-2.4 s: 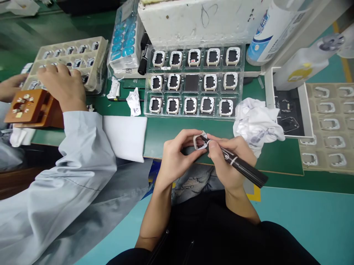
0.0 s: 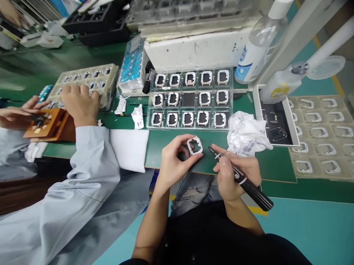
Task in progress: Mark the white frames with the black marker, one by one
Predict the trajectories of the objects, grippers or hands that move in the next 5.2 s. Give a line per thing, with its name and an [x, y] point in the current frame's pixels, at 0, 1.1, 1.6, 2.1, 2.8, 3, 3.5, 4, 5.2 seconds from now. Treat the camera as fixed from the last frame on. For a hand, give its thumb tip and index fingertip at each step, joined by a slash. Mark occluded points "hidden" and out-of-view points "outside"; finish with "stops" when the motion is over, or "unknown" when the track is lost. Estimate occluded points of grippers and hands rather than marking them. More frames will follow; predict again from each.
black marker: [241, 178] [242, 177] hidden hidden [230, 167] [227, 168] [226, 170] [225, 168] [222, 168]
white square frame: [194, 146] hidden hidden [188, 99] stops
white square frame: [205, 98] hidden hidden [191, 143] [193, 147] [195, 149] stops
left hand: [202, 154]/[195, 139] [206, 100]/[206, 89] unknown
right hand: [219, 158]/[224, 162] [222, 152]/[227, 156] unknown

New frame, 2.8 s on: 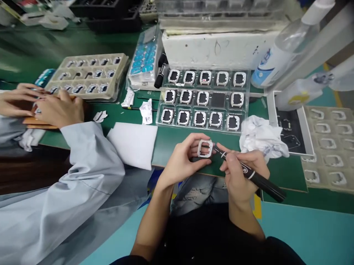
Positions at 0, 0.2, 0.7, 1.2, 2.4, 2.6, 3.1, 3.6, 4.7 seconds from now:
black marker: [249, 173] [247, 174] [245, 175] [243, 174] [240, 173] stops
right hand: [228, 152]/[233, 162] [226, 154]/[230, 162] [219, 156]/[223, 160] [220, 153]/[223, 160] [217, 152]/[219, 159] stops

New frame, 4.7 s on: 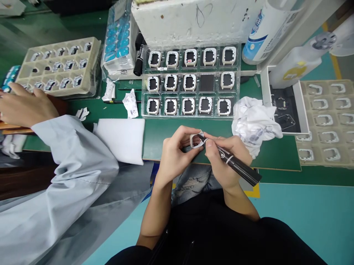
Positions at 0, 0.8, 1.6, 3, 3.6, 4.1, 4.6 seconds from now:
black marker: [230, 160] [235, 166] [231, 167] [258, 174] [255, 176] [250, 173] [238, 164]
white square frame: [197, 140] [197, 138] [196, 136] hidden [208, 83] stops
white square frame: [227, 80] [227, 80] [227, 80] [227, 80] [193, 125] [200, 138] [196, 138]
left hand: [206, 146]/[200, 134] [211, 150]/[198, 131] [202, 145]/[200, 128] [224, 88]/[223, 78] [200, 131]/[194, 114] [201, 144]/[205, 127] [202, 146]/[197, 132]
right hand: [206, 140]/[209, 147] [208, 147]/[211, 156] [203, 148]/[208, 152] [241, 153]/[245, 159] [235, 153]/[241, 159] [229, 153]/[235, 158] [212, 143]/[217, 149]

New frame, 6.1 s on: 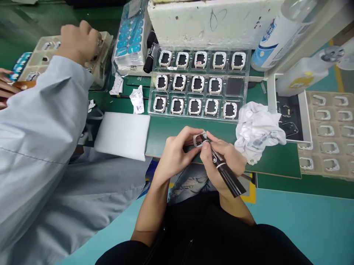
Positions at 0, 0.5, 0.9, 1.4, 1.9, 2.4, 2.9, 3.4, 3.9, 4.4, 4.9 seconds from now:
black marker: [222, 166] [227, 165] [226, 165] [227, 164] [227, 164] [229, 165] [229, 162] [229, 163] [233, 169] [231, 168] [230, 165]
left hand: [203, 146]/[202, 134] [203, 147]/[202, 136] [207, 146]/[202, 136] [206, 147]/[202, 136] [204, 147]/[202, 136] [206, 148]/[202, 136] [206, 150]/[202, 136] [205, 148]/[203, 137] [211, 157]/[202, 133] [210, 155]/[202, 133] [208, 149]/[205, 135]
right hand: [203, 143]/[204, 148] [206, 142]/[207, 149] [206, 142]/[206, 148] [206, 142]/[208, 149] [207, 142]/[210, 150] [208, 142]/[211, 151] [208, 141]/[211, 150] [208, 141]/[211, 151] [212, 149]/[214, 153] [209, 147]/[211, 153] [208, 142]/[210, 150]

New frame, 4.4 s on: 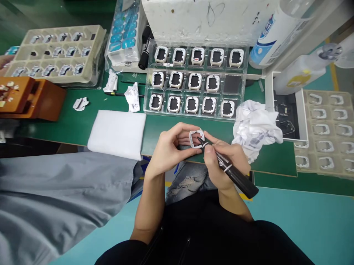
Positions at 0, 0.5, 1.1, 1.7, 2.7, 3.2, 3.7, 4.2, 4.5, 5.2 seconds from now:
black marker: [228, 167] [227, 164] [227, 164] [231, 170] [272, 175] [265, 175] [261, 172] stops
white square frame: [196, 138] [198, 139] [199, 139] [198, 138] [209, 115] [230, 81] stops
white square frame: [161, 54] [161, 54] [161, 54] [161, 54] [161, 54] [161, 54] [162, 49] [193, 134] [188, 140] [195, 147]
left hand: [208, 154]/[199, 132] [205, 148]/[202, 133] [203, 148]/[203, 134] [208, 156]/[201, 131] [215, 126]/[214, 105] [215, 75]/[222, 60] [171, 49]/[164, 56] [199, 136]/[193, 138] [194, 144]/[187, 146] [202, 150]/[195, 136]
right hand: [206, 146]/[208, 152] [205, 141]/[208, 149] [206, 140]/[207, 148] [210, 150]/[211, 157] [255, 151]/[255, 158] [252, 147]/[255, 154] [248, 146]/[251, 152] [250, 150]/[252, 155] [246, 149]/[250, 154] [241, 151]/[245, 157]

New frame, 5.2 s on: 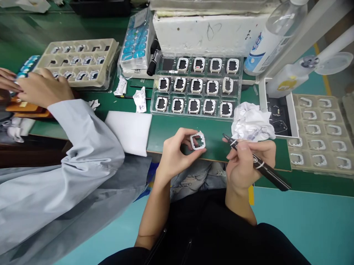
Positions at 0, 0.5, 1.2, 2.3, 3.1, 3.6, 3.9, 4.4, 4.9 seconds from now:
black marker: [257, 162] [230, 161] [228, 159] stops
left hand: [203, 147]/[197, 133] [206, 148]/[199, 134] [205, 146]/[200, 134] [207, 146]/[201, 134] [206, 146]/[200, 135] [212, 147]/[200, 134] [211, 147]/[200, 134] [208, 146]/[201, 134] [207, 145]/[201, 134]
right hand: [238, 142]/[242, 149] [210, 143]/[214, 150] [206, 142]/[210, 147] [207, 139]/[208, 146] [207, 140]/[209, 145] [207, 140]/[209, 146] [206, 139]/[207, 144] [207, 140]/[208, 145] [208, 139]/[209, 146]

